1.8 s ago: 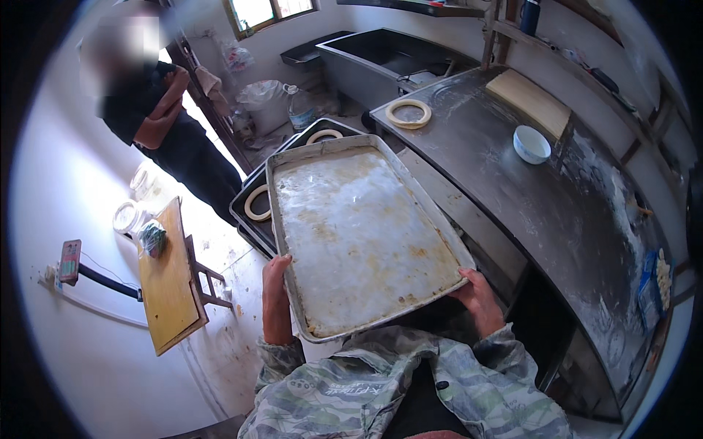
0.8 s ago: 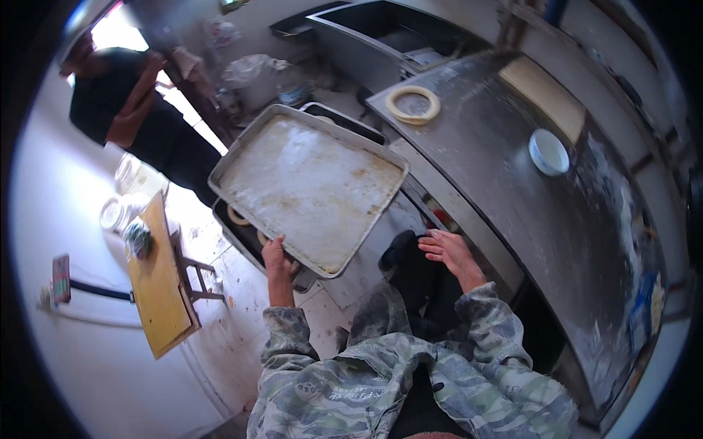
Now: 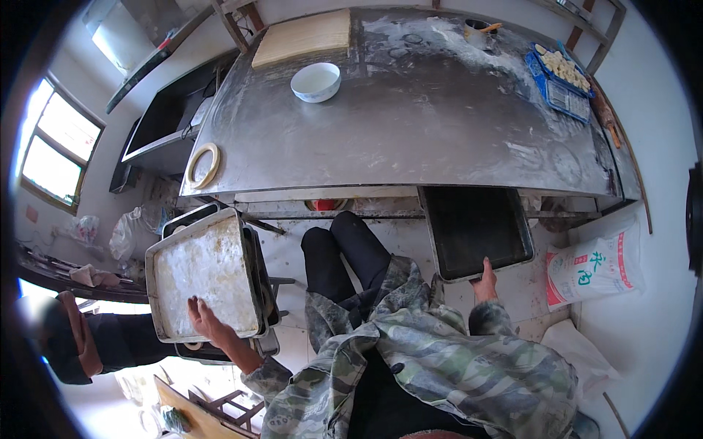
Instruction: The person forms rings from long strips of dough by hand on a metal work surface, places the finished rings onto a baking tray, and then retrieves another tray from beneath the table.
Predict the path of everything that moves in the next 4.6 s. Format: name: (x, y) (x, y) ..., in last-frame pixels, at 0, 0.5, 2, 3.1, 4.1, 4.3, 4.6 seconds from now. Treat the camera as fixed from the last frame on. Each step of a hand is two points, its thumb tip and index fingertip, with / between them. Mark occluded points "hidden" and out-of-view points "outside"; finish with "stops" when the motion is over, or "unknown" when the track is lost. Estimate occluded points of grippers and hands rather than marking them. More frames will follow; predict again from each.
dough ring: (203, 166) (203, 166) (218, 168) (174, 270) stops
left hand: (199, 303)/(190, 299) (225, 256)/(215, 248) (201, 170)/(199, 171) (167, 280)/(164, 284) (160, 280)/(160, 280) (169, 263)/(168, 265) (172, 260)/(172, 262)
right hand: (485, 263)/(482, 264) (502, 250)/(495, 250) (300, 195)/(299, 187) (283, 206)/(282, 203) (294, 212)/(293, 210) stops

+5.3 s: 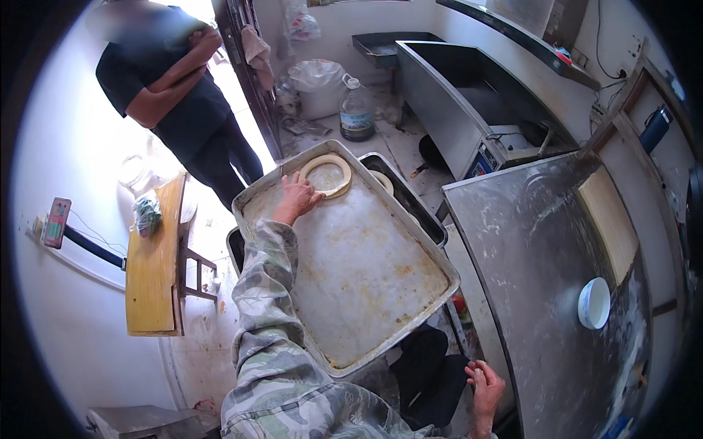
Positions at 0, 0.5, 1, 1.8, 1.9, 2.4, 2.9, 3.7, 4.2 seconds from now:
white bowl: (594, 303) (594, 303) (594, 303) (577, 291) (569, 285) (547, 248) (555, 245) stops
left hand: (320, 195)/(312, 193) (369, 206)/(364, 186) (540, 257)/(542, 235) (563, 280)/(563, 277) (557, 274)/(556, 270) (532, 234)/(526, 227) (582, 192)/(580, 183) (590, 213)/(592, 197) (589, 217)/(593, 199)
right hand: (479, 369)/(477, 360) (492, 392)/(494, 381) (572, 377)/(570, 368) (570, 314)/(566, 311) (559, 308)/(557, 307) (530, 278)/(530, 280) (582, 285)/(582, 284) (584, 306)/(588, 299) (592, 301)/(594, 296)

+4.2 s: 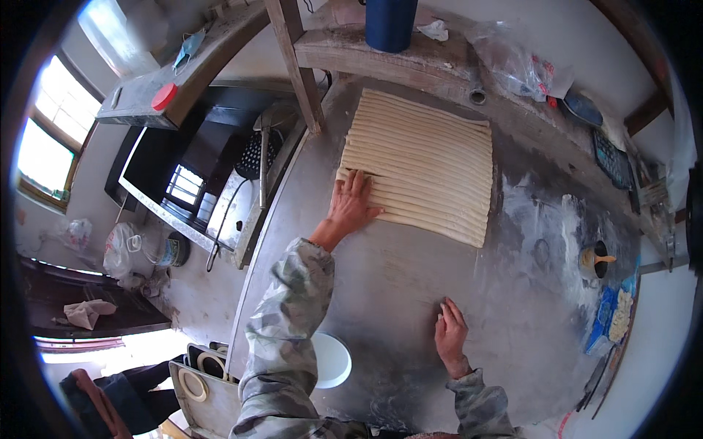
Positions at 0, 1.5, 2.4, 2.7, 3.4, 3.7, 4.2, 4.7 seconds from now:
bunch of dough strips: (415, 209) (428, 273) (469, 365) (465, 375) (453, 384) (449, 380) (457, 369) (454, 367)
left hand: (380, 209)/(370, 178) (371, 304)/(369, 256) (432, 387)/(446, 360) (412, 399)/(423, 378) (401, 394)/(403, 382) (421, 391)/(428, 381) (446, 395)/(456, 378) (469, 381)/(475, 362)
right hand: (442, 317)/(443, 305) (442, 259)/(452, 260) (508, 373)/(516, 364) (494, 388)/(507, 374) (505, 387)/(517, 376) (480, 389)/(490, 380) (516, 363)/(521, 352) (512, 364)/(517, 354)

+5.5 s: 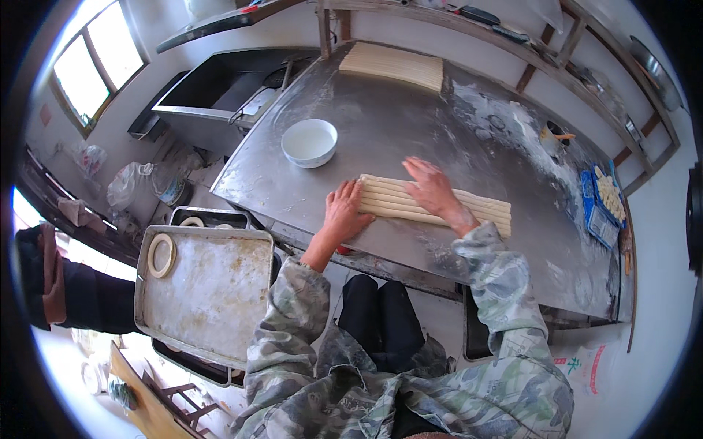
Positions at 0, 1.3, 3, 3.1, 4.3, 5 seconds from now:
bunch of dough strips: (426, 204) (434, 206) (438, 204) (438, 204) (442, 204) (436, 199)
left hand: (370, 216)/(360, 182) (361, 215)/(357, 194) (351, 221)/(347, 203) (352, 221)/(348, 203) (389, 219)/(386, 190) (400, 199)/(399, 172)
right hand: (408, 185)/(407, 162) (365, 203)/(365, 180) (384, 175)/(389, 153) (408, 180)/(413, 159) (488, 235)/(499, 215) (483, 230)/(489, 205)

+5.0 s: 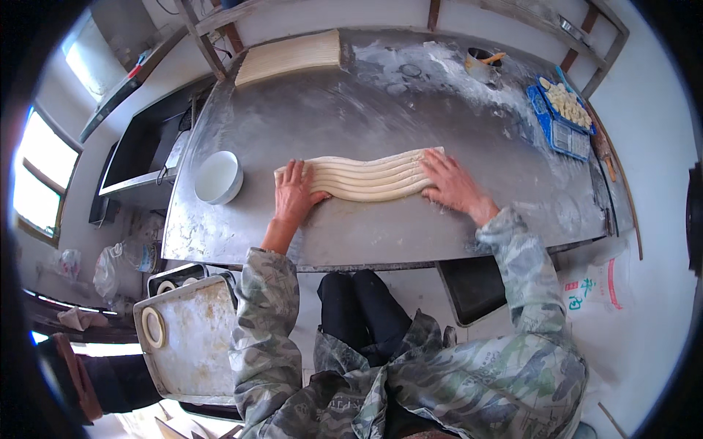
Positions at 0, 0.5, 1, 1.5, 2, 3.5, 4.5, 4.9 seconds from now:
single dough strip: hidden (369, 198) (382, 200) (396, 201) (398, 208) (392, 208) stops
left hand: (327, 194)/(315, 167) (322, 218)/(324, 201) (326, 234)/(320, 220) (369, 256)/(378, 247) (417, 244)/(420, 238) (425, 237)/(434, 225) (422, 241)/(430, 229) (423, 240)/(430, 230)
right hand: (427, 194)/(424, 164) (425, 211)/(424, 195) (447, 221)/(449, 214) (442, 237)/(448, 234) (436, 235)/(437, 228) (432, 230)/(429, 223) (425, 234)/(432, 219) (427, 238)/(430, 230)

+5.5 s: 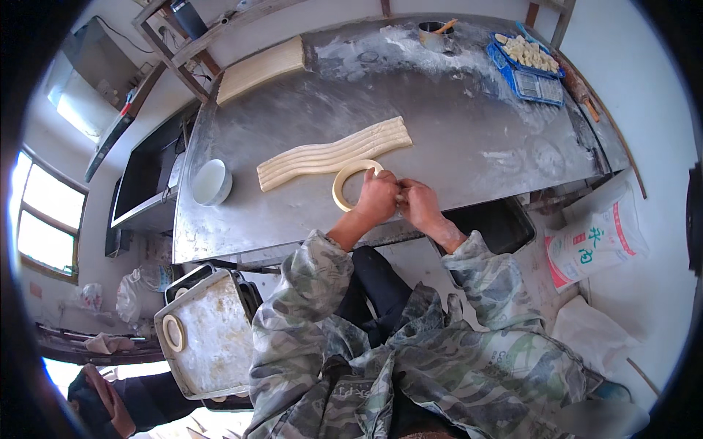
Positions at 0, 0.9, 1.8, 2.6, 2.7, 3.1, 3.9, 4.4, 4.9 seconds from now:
single dough strip: (354, 181) (355, 198) (350, 188) (350, 191) stops
left hand: (392, 200)/(397, 191) (349, 178)/(355, 170) (383, 185)/(381, 175) (395, 191)/(392, 185) stops
right hand: (401, 202)/(399, 195) (390, 206)/(390, 204) (396, 184)/(394, 166) (405, 195)/(403, 175) (401, 197)/(399, 177) (400, 203)/(403, 184) (419, 189)/(418, 176) (401, 196)/(399, 179) (397, 201)/(399, 187)

